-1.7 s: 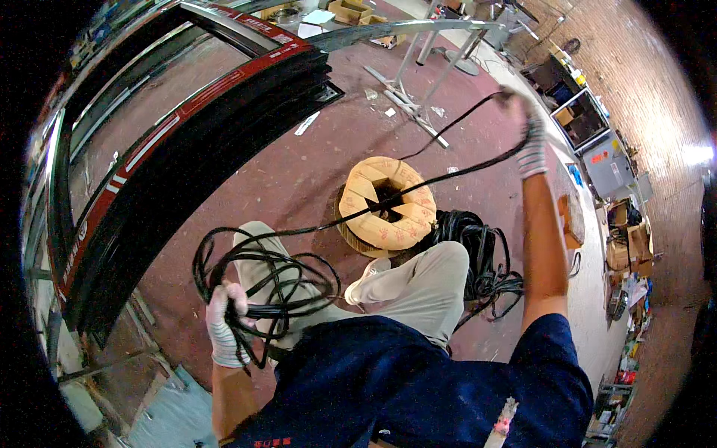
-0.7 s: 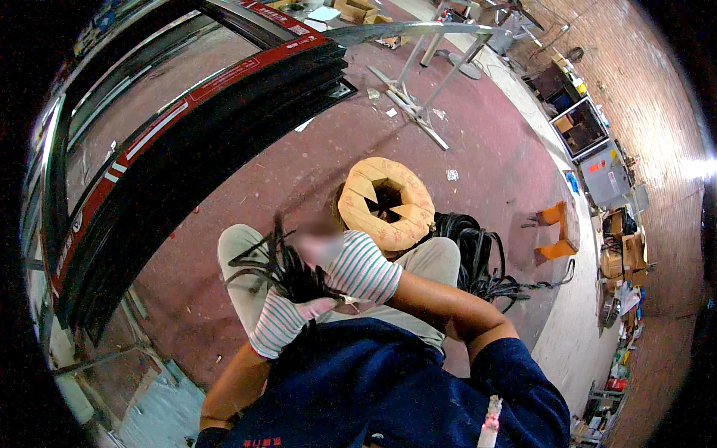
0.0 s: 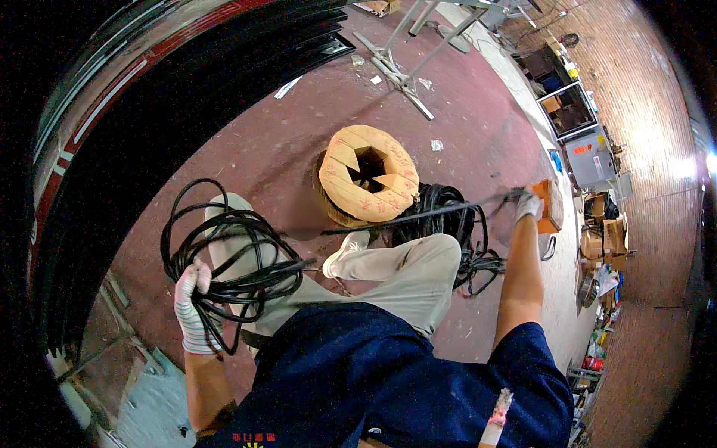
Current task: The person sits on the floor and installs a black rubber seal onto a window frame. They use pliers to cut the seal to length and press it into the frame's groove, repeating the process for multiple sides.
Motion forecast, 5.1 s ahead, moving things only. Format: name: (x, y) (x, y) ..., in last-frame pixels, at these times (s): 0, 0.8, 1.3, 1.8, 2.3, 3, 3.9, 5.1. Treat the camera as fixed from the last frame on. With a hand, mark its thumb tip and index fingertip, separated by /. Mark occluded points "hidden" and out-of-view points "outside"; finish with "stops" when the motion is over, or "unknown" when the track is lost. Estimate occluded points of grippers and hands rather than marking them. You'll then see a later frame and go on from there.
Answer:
black rubber seal strip: (230, 263) (302, 246) (229, 236) (270, 227) (270, 240) (262, 222) (250, 231) (251, 236)
left hand: (188, 267)/(197, 267) (332, 279)/(312, 274) (174, 239)/(183, 246) (306, 245)/(305, 230) (253, 248)/(254, 241) (244, 227)/(253, 216) (210, 241)/(219, 240) (203, 230)/(216, 241)
right hand: (523, 185)/(523, 187) (367, 217)/(363, 203) (546, 188)/(542, 193) (408, 194)/(402, 178) (441, 181)/(440, 167) (531, 161)/(534, 150) (552, 133)/(549, 134) (490, 192)/(488, 188)

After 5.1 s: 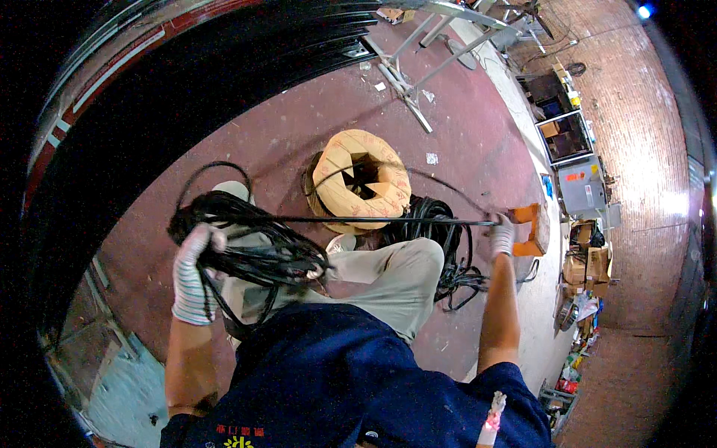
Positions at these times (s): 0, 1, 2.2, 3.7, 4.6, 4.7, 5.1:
black rubber seal strip: (247, 237) (299, 235) (249, 239) (292, 236) (257, 225) (251, 227) (250, 231)
left hand: (198, 227)/(210, 240) (334, 271)/(330, 239) (240, 242)/(244, 220) (317, 266)/(315, 233) (222, 212)/(237, 205) (227, 215)/(238, 210) (237, 229)/(246, 224)
right hand: (493, 218)/(491, 214) (347, 213)/(344, 201) (536, 167)/(530, 136) (356, 251)/(349, 224) (579, 127)/(574, 119) (543, 123)/(541, 117) (618, 92)/(612, 75)

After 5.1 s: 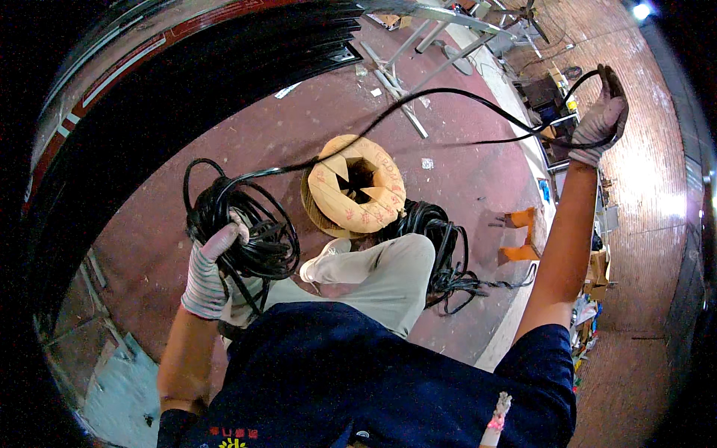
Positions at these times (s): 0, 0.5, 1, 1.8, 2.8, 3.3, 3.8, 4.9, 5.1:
black rubber seal strip: (243, 226) (257, 222) (272, 232) (241, 214) (232, 216) (222, 210) (245, 195) (230, 240) (236, 243)
left hand: (231, 226)/(240, 222) (278, 240)/(277, 214) (291, 250)/(291, 231) (198, 196)/(208, 192) (226, 208)/(235, 207) (226, 199)/(231, 195) (271, 212)/(276, 193) (229, 249)/(225, 226) (234, 252)/(227, 226)
right hand: (605, 89)/(599, 73) (382, 206)/(370, 188) (350, 228)/(339, 200) (591, 203)/(596, 206) (489, 112)/(481, 112) (459, 49)/(454, 48) (331, 202)/(327, 188) (416, 132)/(373, 130) (429, 131)/(411, 133)

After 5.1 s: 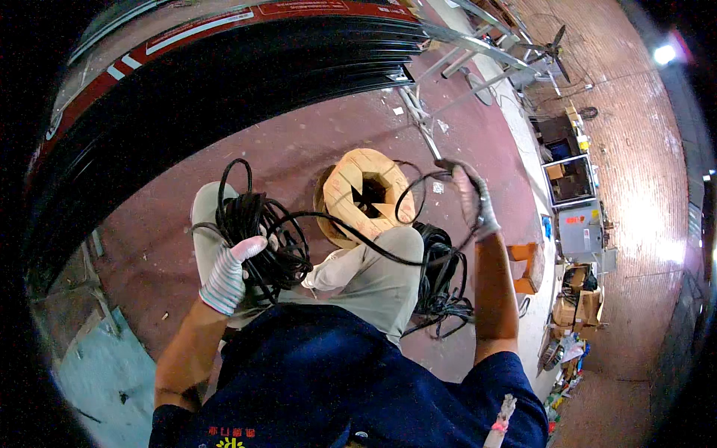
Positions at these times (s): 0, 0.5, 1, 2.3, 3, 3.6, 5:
black rubber seal strip: (261, 235) (266, 238) (280, 226) (259, 208) (259, 186) (289, 175) (292, 177)
left hand: (260, 243)/(255, 216) (263, 243)/(266, 236) (300, 245)/(305, 237) (237, 181)/(248, 179) (262, 148)/(265, 147) (290, 118)/(276, 122) (284, 247)/(286, 214)
right hand: (462, 165)/(443, 163) (422, 114)/(405, 111) (381, 244)/(373, 227) (570, 229)/(568, 229) (444, 131)/(436, 117) (382, 227)/(379, 207) (345, 211)/(338, 196)

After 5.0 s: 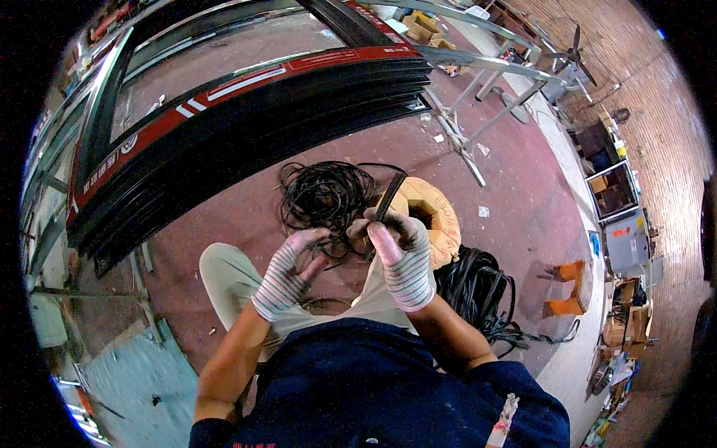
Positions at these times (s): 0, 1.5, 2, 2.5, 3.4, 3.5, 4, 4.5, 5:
black rubber seal strip: (327, 199) (315, 206) (312, 205) (319, 201) (324, 203) (324, 202) (321, 205) (310, 204) (295, 207)
left hand: (325, 263)/(325, 233) (226, 230)/(221, 223) (217, 205)/(209, 197) (214, 208)/(209, 198) (218, 210)/(213, 200) (219, 209)/(214, 199) (221, 211)/(214, 199) (219, 219)/(213, 200) (153, 273)/(145, 259)
right hand: (375, 227)/(369, 214) (343, 159)/(340, 171) (335, 135)/(333, 155) (335, 126)/(327, 151) (331, 124)/(326, 148) (332, 124)/(326, 148) (319, 133)/(310, 153) (295, 143)/(290, 165) (285, 147)/(279, 164)

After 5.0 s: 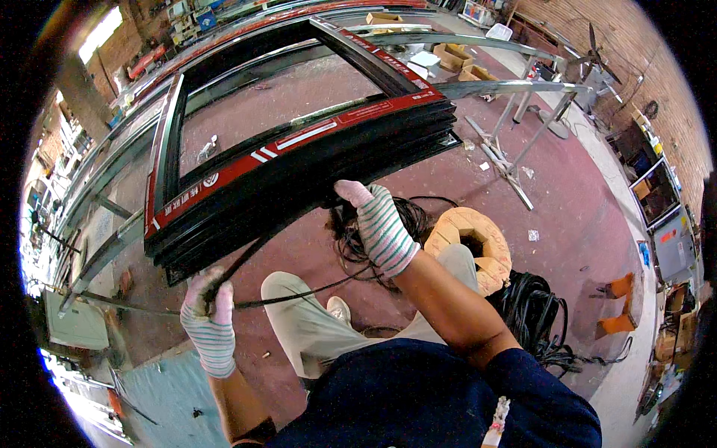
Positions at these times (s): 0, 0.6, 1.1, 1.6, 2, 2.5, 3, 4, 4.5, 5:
black rubber seal strip: (353, 235) (349, 246) (340, 251) (318, 263) (301, 277) (295, 280) (326, 254) (306, 273) (301, 274) (323, 264)
left hand: (224, 286)/(217, 275) (213, 271)/(210, 258) (213, 270)/(211, 257) (215, 288)/(199, 276) (169, 294)/(159, 285) (175, 292)/(169, 281) (169, 290)/(163, 279) (168, 290)/(165, 279) (169, 286)/(166, 274) (174, 297)/(161, 281)
right hand: (342, 185)/(338, 200) (352, 171)/(340, 183) (326, 190)/(323, 199) (306, 201)/(301, 210) (294, 202)/(290, 218) (277, 211)/(274, 217) (249, 225)/(247, 229) (206, 243)/(209, 251) (192, 248)/(194, 256) (236, 229)/(233, 238)

